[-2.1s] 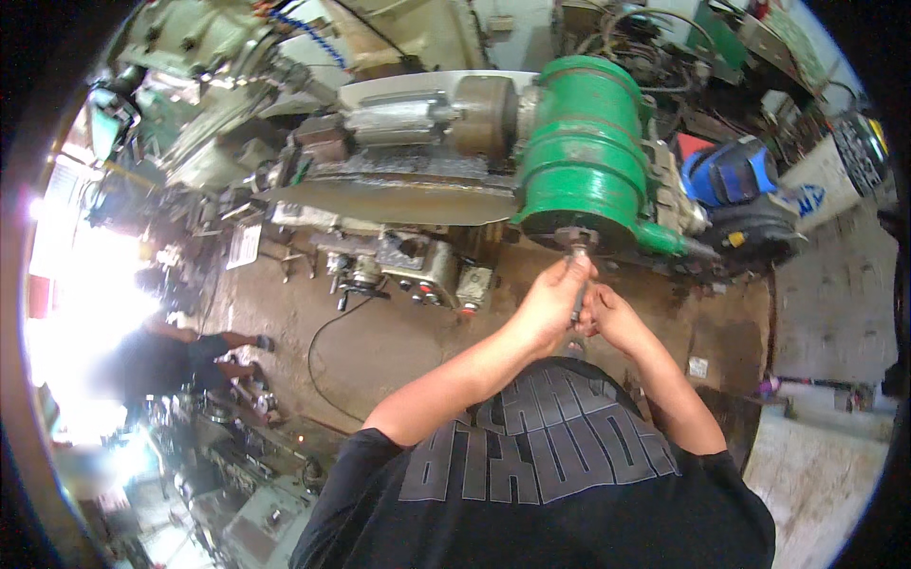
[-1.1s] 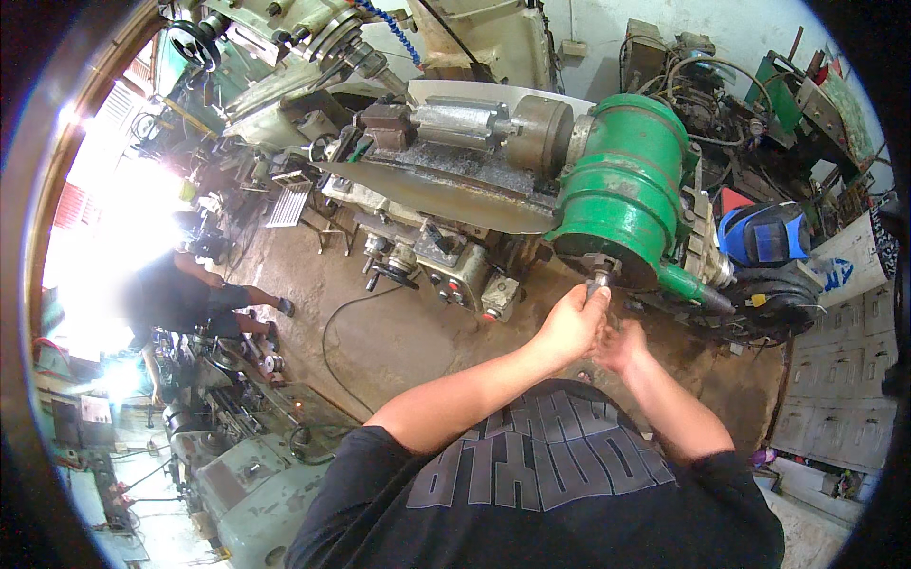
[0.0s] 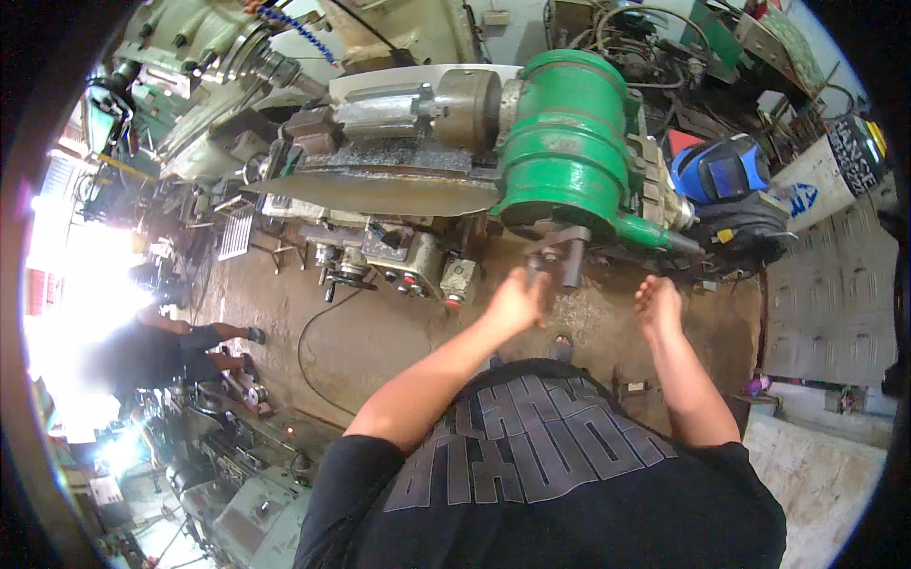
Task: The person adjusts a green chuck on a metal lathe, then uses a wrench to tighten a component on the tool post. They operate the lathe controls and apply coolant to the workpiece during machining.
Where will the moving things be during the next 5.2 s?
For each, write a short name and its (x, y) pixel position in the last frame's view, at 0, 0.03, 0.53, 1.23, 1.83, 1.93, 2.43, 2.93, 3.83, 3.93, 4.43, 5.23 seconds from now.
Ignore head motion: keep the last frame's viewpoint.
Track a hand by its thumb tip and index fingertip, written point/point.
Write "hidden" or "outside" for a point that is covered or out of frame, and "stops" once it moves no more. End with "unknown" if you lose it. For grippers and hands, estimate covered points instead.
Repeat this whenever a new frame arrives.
left hand: (552, 274)/(541, 286) (539, 270)/(531, 284) (589, 272)/(585, 290) (536, 265)/(533, 281) (519, 258)/(513, 275) (539, 256)/(534, 275) (529, 254)/(527, 274) (560, 275)/(550, 285) (550, 273)/(534, 283) (539, 270)/(523, 280) (544, 271)/(523, 267) (418, 360)/(413, 371)
right hand: (655, 281)/(648, 280) (665, 280)/(658, 277) (687, 213)/(692, 201) (654, 183)/(670, 179) (653, 184)/(668, 179) (652, 183)/(665, 178) (652, 184)/(667, 179) (653, 184)/(667, 180) (665, 184)/(674, 178) (675, 178)/(680, 175) (527, 265)/(540, 273) (572, 223)/(558, 206)

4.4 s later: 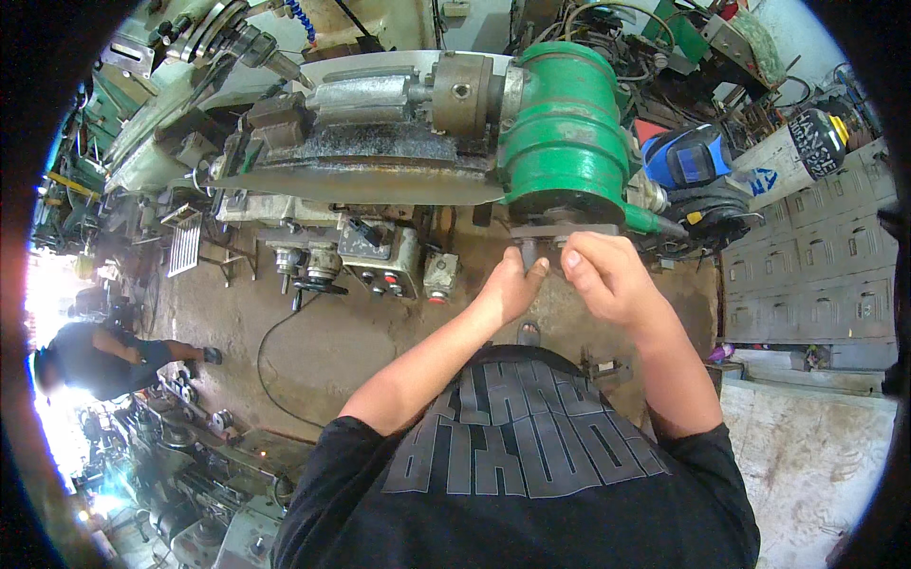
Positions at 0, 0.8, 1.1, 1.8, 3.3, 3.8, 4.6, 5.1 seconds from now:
metal two-handled crank: (562, 230) (561, 231) (561, 231) (562, 234) (539, 240) (546, 240) (564, 233) (565, 232)
left hand: (545, 264)/(518, 262) (398, 368)/(393, 380) (384, 417)/(385, 427) (391, 392)/(392, 397) (487, 299)/(467, 276) (492, 297)/(475, 271) (520, 294)/(501, 273) (526, 294)/(508, 272)
right hand: (566, 259)/(574, 266) (590, 215)/(579, 199) (628, 247)/(623, 235) (532, 269)/(513, 275) (568, 239)/(556, 251) (569, 239)/(555, 251) (587, 241)/(576, 243) (627, 224)/(605, 228)

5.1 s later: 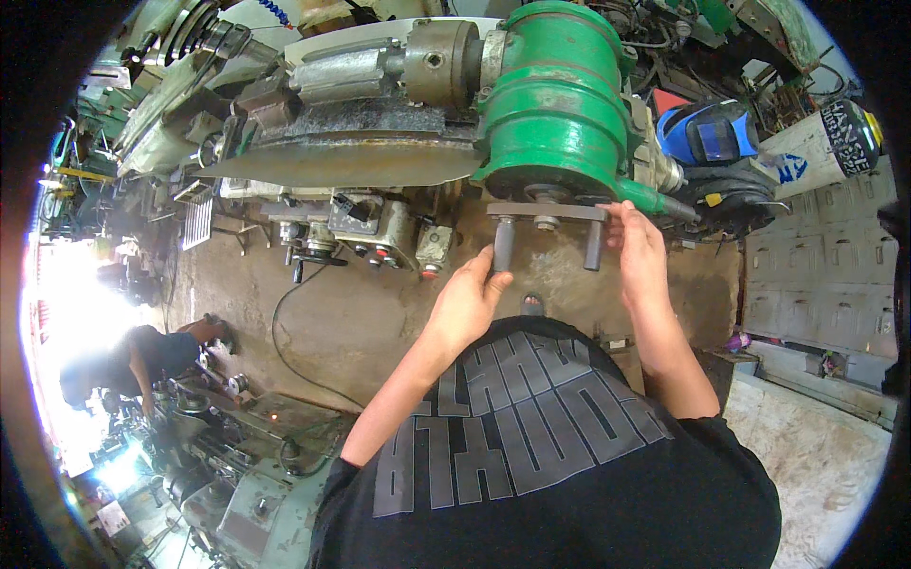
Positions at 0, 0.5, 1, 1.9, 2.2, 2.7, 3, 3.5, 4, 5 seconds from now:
left hand: (507, 276)/(492, 251) (510, 277)/(495, 253) (510, 276)/(493, 249) (508, 275)/(494, 251) (508, 277)/(495, 252) (508, 277)/(496, 258) (507, 277)/(495, 252) (507, 279)/(494, 255) (507, 278)/(491, 256) (487, 212)/(503, 182)
right hand: (624, 205)/(602, 207) (577, 194)/(582, 190) (572, 183)/(586, 191) (578, 185)/(596, 198) (605, 195)/(626, 215) (609, 199)/(627, 216) (610, 203)/(626, 217) (612, 203)/(636, 198) (588, 191)/(607, 179) (666, 160)/(667, 159)

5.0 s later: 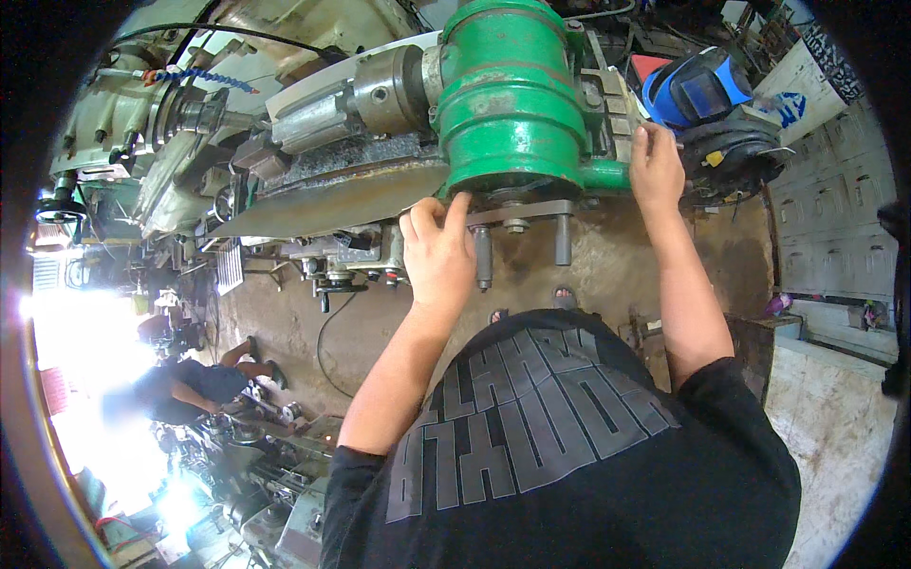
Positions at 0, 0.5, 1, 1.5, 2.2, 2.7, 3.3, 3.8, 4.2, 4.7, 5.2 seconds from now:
left hand: (460, 225)/(465, 194) (459, 232)/(460, 211) (465, 228)/(462, 210) (468, 223)/(463, 210) (476, 227)/(458, 204) (474, 222)/(462, 207) (477, 223)/(464, 207) (480, 223)/(469, 208) (490, 222)/(480, 208) (499, 226)/(473, 205) (502, 225)/(497, 222)
right hand: (641, 129)/(644, 128) (635, 128)/(639, 127) (632, 129)/(638, 134) (630, 127)/(638, 135) (630, 127)/(640, 139) (629, 128)/(639, 135) (509, 175)/(505, 153) (505, 173)/(507, 151) (513, 176)/(489, 166) (528, 178)/(513, 173) (550, 183)/(535, 173)

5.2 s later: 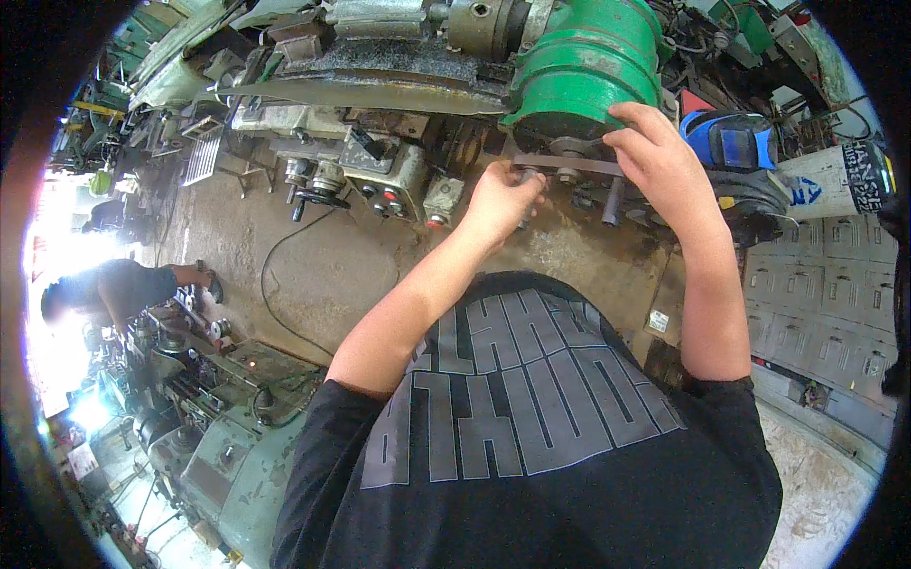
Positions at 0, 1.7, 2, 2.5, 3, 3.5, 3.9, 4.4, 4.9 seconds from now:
left hand: (542, 177)/(534, 174) (543, 179)/(538, 178) (509, 163)/(521, 180) (513, 166)/(503, 137) (517, 164)/(512, 145) (514, 165)/(510, 144) (494, 166)/(499, 147) (394, 253)/(396, 239) (375, 282)/(377, 268)
right hand: (623, 152)/(616, 137) (640, 210)/(647, 189) (634, 205)/(643, 185) (625, 157)/(612, 138) (630, 93)/(624, 69) (613, 130)/(589, 115) (611, 144)/(589, 128) (618, 206)/(622, 192) (533, 205)/(527, 183)

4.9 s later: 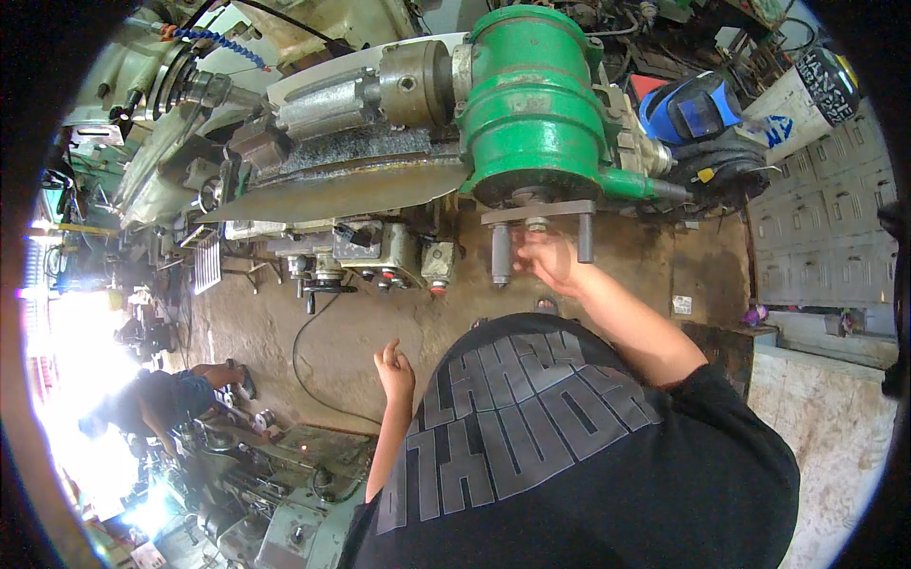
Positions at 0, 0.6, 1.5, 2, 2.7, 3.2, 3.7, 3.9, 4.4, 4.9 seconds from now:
small black-handled locking lever: hidden hidden hidden hidden hidden hidden (184, 17) (181, 27) (147, 71) (131, 92)
left hand: (398, 354)/(397, 340) (412, 411)/(412, 407) (484, 452)/(484, 449) (489, 440)/(488, 437) (486, 461)/(489, 458) (403, 449)/(405, 444) (441, 486)/(452, 488) (414, 465)/(424, 467) (252, 379)/(254, 381) (212, 185)/(221, 180)
right hand: (519, 250)/(507, 230) outside outside outside outside (167, 48)/(179, 51) (177, 15)/(174, 25) (175, 24)/(171, 35) (137, 50)/(145, 68) (120, 70)/(122, 90)

